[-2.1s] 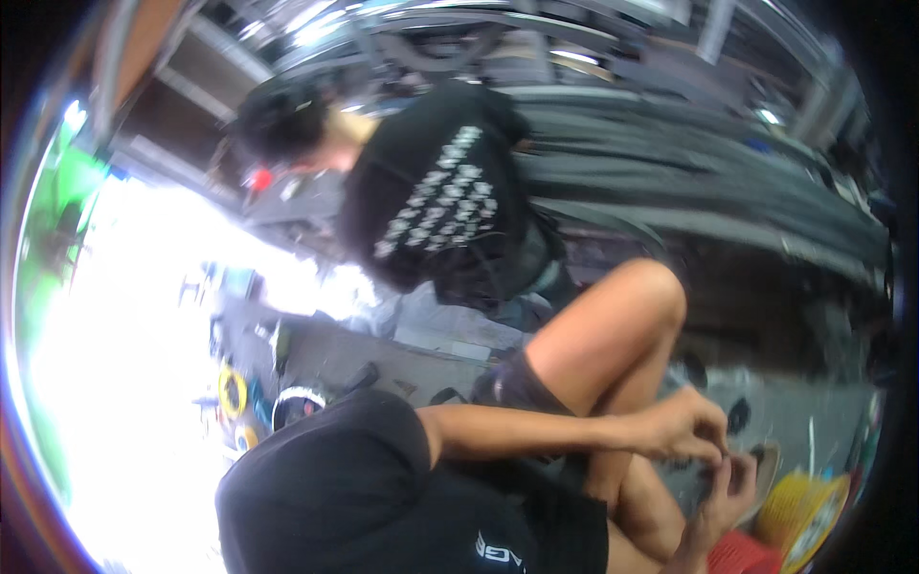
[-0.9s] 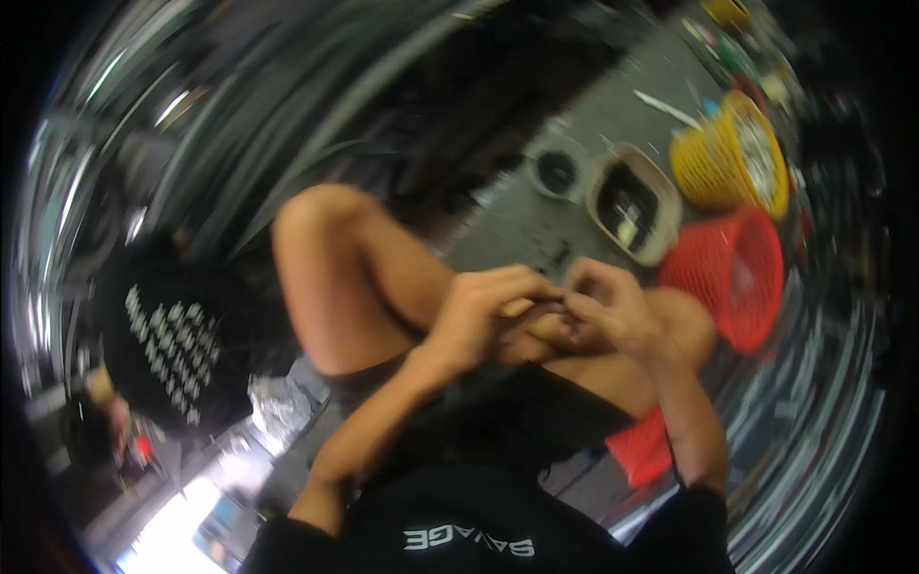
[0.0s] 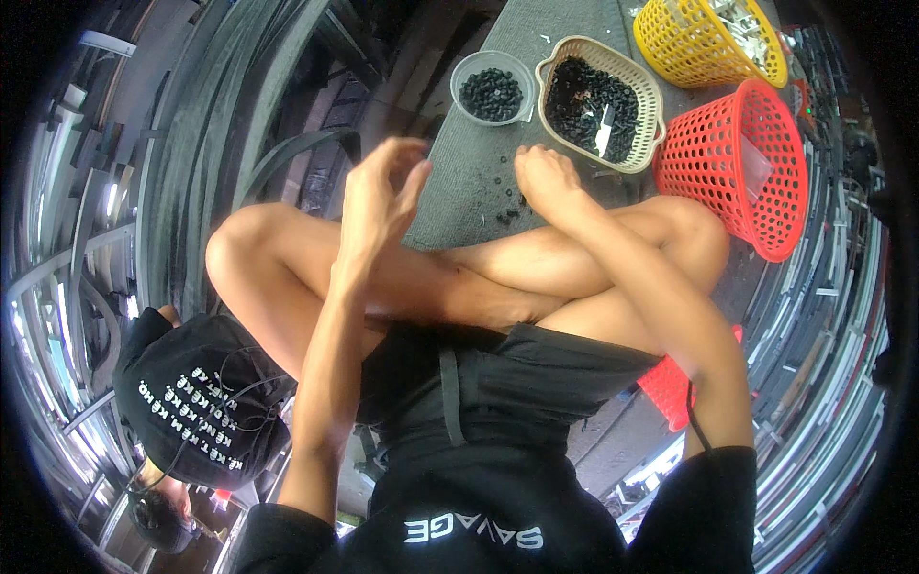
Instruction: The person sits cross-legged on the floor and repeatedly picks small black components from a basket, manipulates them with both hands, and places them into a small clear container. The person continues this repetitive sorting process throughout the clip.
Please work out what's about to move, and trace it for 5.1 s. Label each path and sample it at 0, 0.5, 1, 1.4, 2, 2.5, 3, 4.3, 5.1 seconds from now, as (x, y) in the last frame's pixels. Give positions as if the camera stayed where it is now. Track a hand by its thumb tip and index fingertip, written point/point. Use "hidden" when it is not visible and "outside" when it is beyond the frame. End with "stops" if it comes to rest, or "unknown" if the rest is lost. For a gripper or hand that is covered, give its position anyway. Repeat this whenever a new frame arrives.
small black plastic component: hidden (485, 165) (460, 155) (464, 152) (465, 155) (467, 165) (482, 182) (443, 135) (463, 157)
left hand: (430, 156)/(424, 136) (477, 176)/(477, 151) (468, 167)/(465, 142) (461, 157)/(459, 145) (460, 162)/(457, 148) (463, 172)/(457, 158) (470, 182)/(468, 174) (440, 145)/(438, 134) (456, 167)/(452, 150)
right hand: (523, 159)/(529, 165) (485, 167)/(491, 175) (508, 161)/(509, 143) (487, 162)/(493, 154) (471, 154)/(474, 151) (476, 167)/(482, 167) (486, 175)/(484, 186) (452, 143)/(454, 133) (468, 156)/(471, 159)

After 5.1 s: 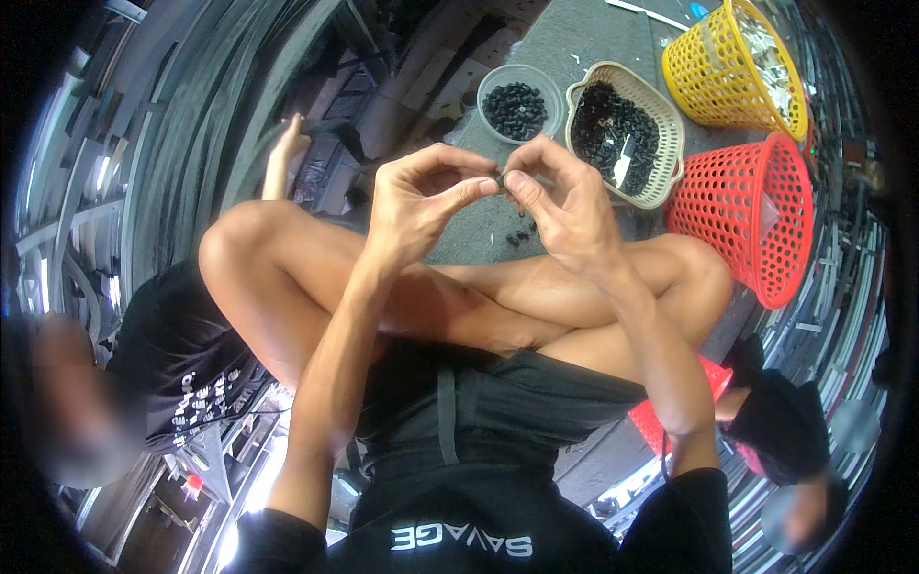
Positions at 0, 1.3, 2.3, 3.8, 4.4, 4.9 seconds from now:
small black plastic component: (500, 178) (499, 202) hidden (490, 164) (496, 174) (492, 173)
left hand: (491, 187)/(487, 168) (490, 217)/(491, 191) (494, 225)/(499, 188) (488, 174)/(477, 162) (487, 182)/(484, 170) (485, 175)/(480, 164)
right hand: (507, 178)/(508, 181) (505, 205)/(504, 215) (531, 204)/(525, 190) (498, 166)/(497, 158) (498, 176)/(498, 175) (500, 170)/(495, 170)

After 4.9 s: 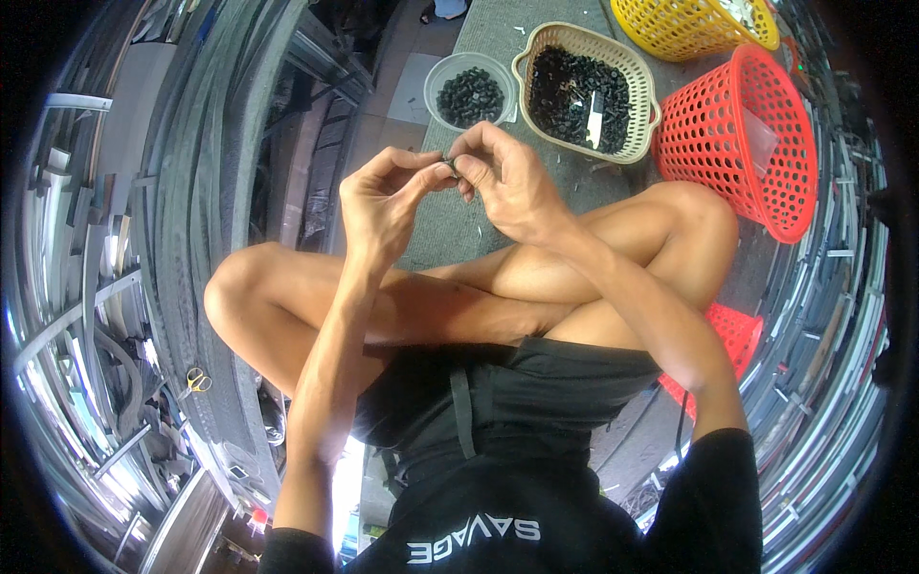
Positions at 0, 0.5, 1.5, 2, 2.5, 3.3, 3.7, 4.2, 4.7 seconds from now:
small black plastic component: (449, 165) (457, 167) (443, 166) (441, 160) (447, 174) (444, 172) (441, 180) (431, 165) (473, 159)
left hand: (442, 168)/(437, 158) (451, 168)/(448, 159) (443, 176)/(432, 167) (433, 172)/(429, 157) (438, 184)/(434, 172) (442, 177)/(439, 171) (433, 182)/(428, 179) (419, 177)/(421, 167) (467, 165)/(473, 156)
right hand: (456, 160)/(452, 161) (462, 157)/(461, 162) (451, 161)/(457, 158) (451, 156)/(458, 155) (452, 161)/(457, 161) (566, 93)/(569, 82) (558, 108)/(565, 97) (567, 94)/(578, 86) (556, 96)/(569, 92)

